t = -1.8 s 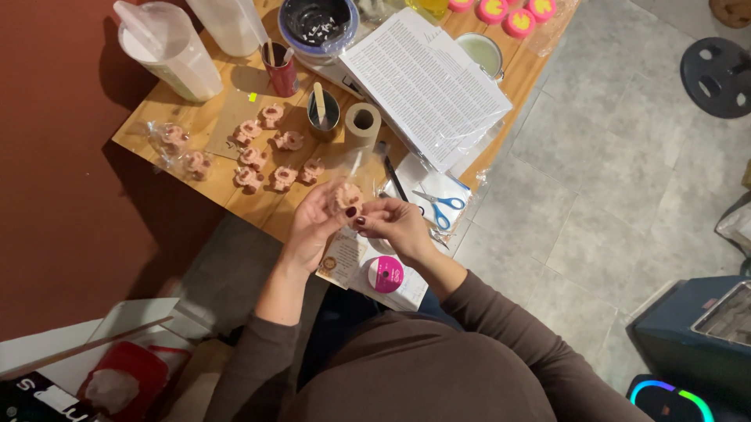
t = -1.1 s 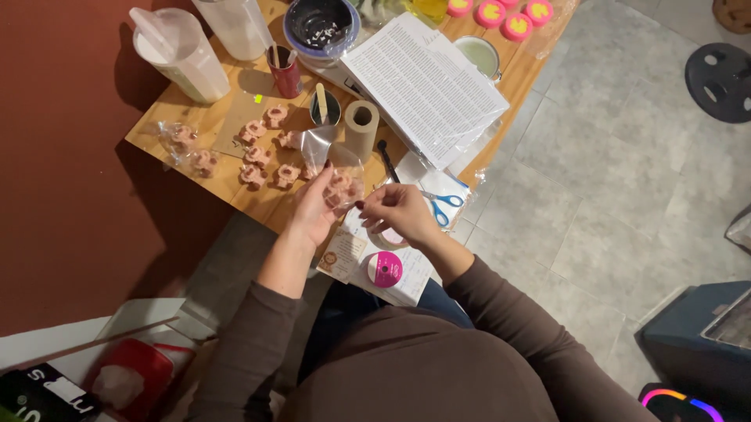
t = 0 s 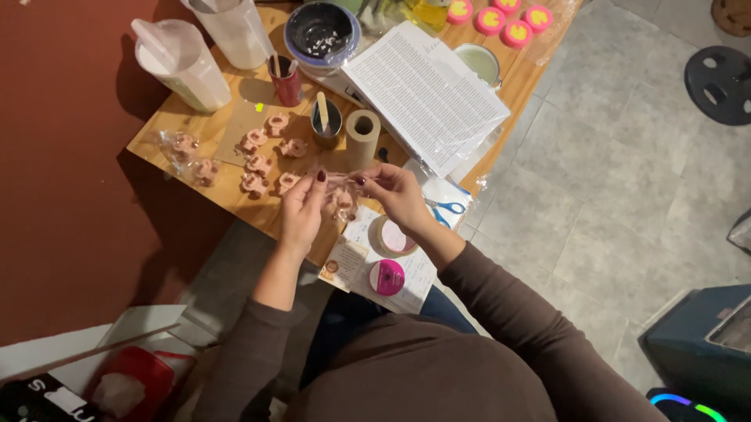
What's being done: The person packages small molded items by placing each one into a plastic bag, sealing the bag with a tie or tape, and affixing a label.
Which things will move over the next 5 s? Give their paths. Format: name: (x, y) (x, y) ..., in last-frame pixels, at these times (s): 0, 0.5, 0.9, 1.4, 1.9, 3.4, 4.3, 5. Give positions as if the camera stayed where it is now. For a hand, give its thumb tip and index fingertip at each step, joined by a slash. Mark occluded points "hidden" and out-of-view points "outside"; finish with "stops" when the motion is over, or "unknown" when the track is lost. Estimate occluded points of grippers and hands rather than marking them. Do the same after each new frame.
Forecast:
pink molded figure in clear plastic bag: (341, 199) (365, 212) (404, 228) (384, 225) (381, 216) stops
black long-handled wick trimmer: (385, 157) (385, 157) (385, 157) (385, 157) (385, 157) (385, 157) (385, 157) (395, 168)
short pale pink ribbon tie: hidden hidden hidden hidden hidden hidden (375, 217) (355, 249)
left hand: (320, 176)/(339, 178) (336, 190)/(350, 195) (382, 213)/(388, 220) (359, 215)/(363, 220) (359, 210)/(355, 197) (388, 254)/(385, 254) (364, 266)/(364, 253) (351, 250)/(356, 242)
right hand: (362, 184)/(357, 181) (383, 182)/(379, 190) (423, 212)/(418, 219) (401, 207)/(402, 214) (395, 206)/(397, 201) (433, 274)/(433, 273) (365, 235)/(365, 237) (406, 211)/(409, 203)

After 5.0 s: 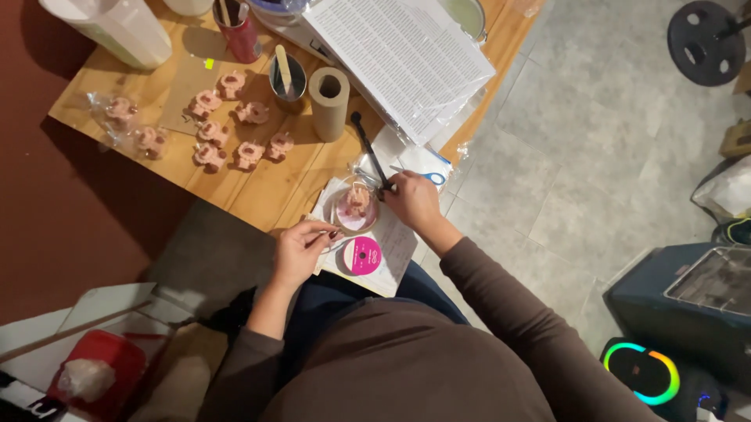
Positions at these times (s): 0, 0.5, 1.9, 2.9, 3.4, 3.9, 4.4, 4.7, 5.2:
black long-handled wick trimmer: (372, 158) (432, 210) (423, 207) (382, 156) stops
short pale pink ribbon tie: (332, 234) (347, 222) (342, 212) (348, 217) (365, 179) (361, 177) (361, 180) (357, 180) (353, 188)
left hand: (328, 236)/(332, 227) (333, 235)/(343, 220) (328, 244)/(340, 223) (327, 225)/(334, 214) (349, 178)/(355, 173) (343, 169)/(353, 175) (345, 178)/(349, 172) (352, 180)/(363, 172) (345, 199)/(337, 187)
right hand: (385, 194)/(389, 184) (456, 239)/(455, 234) (440, 233)/(443, 230) (405, 213)/(398, 218) (381, 174)/(374, 176) (377, 175)/(373, 181) (381, 182)/(381, 172) (361, 185)/(361, 175) (365, 186)/(365, 180)

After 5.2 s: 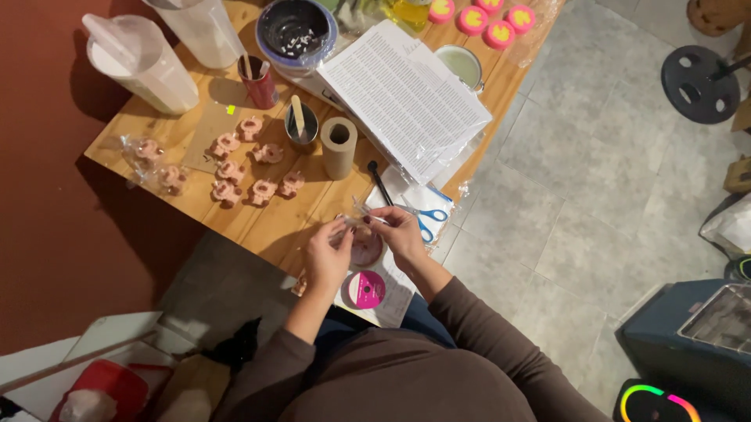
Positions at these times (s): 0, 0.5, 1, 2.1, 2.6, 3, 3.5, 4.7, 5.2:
left hand: (351, 234)/(344, 222) (344, 214)/(343, 202) (357, 235)/(349, 220) (358, 223)/(361, 215) (355, 220)/(360, 214) (356, 220)/(363, 206) (350, 221)/(350, 216) (361, 209)/(364, 204) (353, 221)/(349, 209)

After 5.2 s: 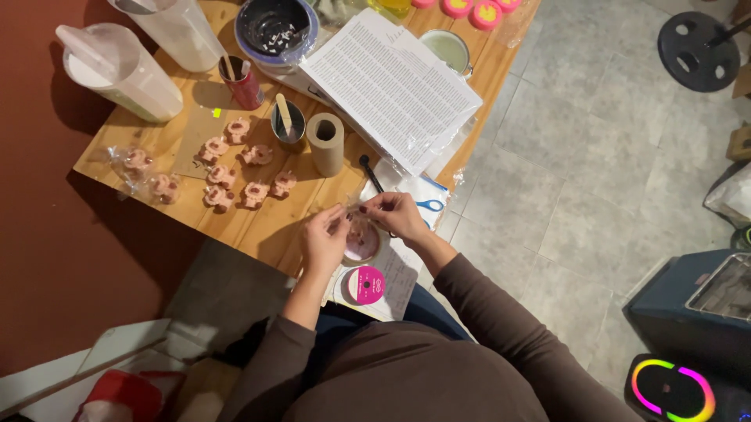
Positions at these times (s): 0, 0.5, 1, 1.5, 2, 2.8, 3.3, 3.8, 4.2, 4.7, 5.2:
left hand: (346, 218)/(341, 205) (346, 205)/(345, 204) (347, 212)/(346, 203) (348, 214)/(354, 204) (347, 209)/(340, 206) (340, 221)/(339, 217) (339, 223)/(347, 219) (332, 216)/(336, 209) (339, 217)/(342, 209) (357, 229)/(344, 221) (348, 224)/(346, 218)
right hand: (365, 208)/(363, 211) (366, 208)/(367, 210) (370, 207)/(366, 205) (368, 212)/(364, 211) (369, 210)/(370, 205) (377, 213)/(375, 215) (369, 217)/(368, 220) (368, 218)/(368, 222) (366, 217)/(360, 206) (362, 214)/(363, 209) (374, 221)/(378, 208)

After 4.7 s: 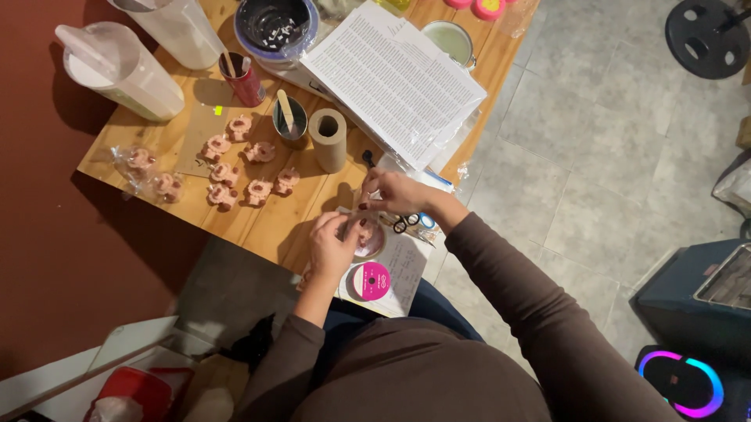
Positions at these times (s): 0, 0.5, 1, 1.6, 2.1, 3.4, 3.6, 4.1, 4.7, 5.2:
short pale pink ribbon tie: (356, 212) (362, 210) (357, 213) (362, 219) (366, 210) (364, 216) (362, 217) (357, 227) (360, 232) (364, 222)
left hand: (359, 225)/(346, 217) (350, 220)/(348, 214) (341, 215)/(334, 215) (349, 224)/(353, 227) (328, 210)/(330, 201) (343, 222)/(353, 227) (350, 225)/(361, 224) (352, 228)/(361, 226) (356, 239)/(352, 235) (356, 235)/(360, 225)
right hand: (364, 210)/(365, 205) (377, 217)/(380, 204) (372, 211)/(375, 213) (372, 221)/(371, 226) (386, 201)/(388, 200) (374, 211)/(373, 217) (368, 212)/(365, 219) (355, 241)/(362, 232) (371, 237)/(361, 230) (369, 228)/(369, 223)

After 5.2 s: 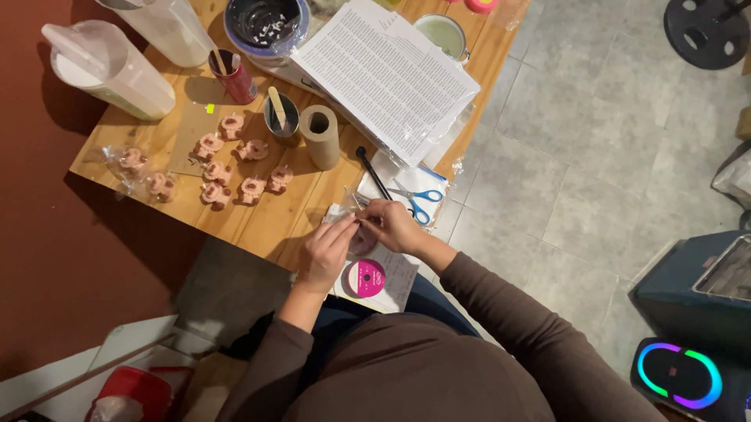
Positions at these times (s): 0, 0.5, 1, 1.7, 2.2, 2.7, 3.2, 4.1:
left hand: (348, 232)/(352, 222) (346, 220)/(352, 206) (353, 231)/(344, 223) (335, 219)/(333, 213) (348, 208)/(348, 203) (348, 205)/(348, 196) (342, 205)/(342, 202) (341, 217)/(343, 206)
right hand: (363, 224)/(362, 219) (363, 224)/(359, 216) (361, 222)/(359, 217) (369, 212)/(367, 208) (366, 212)/(364, 206) (364, 206)/(359, 199) (360, 204)/(359, 206) (362, 204)/(359, 196)

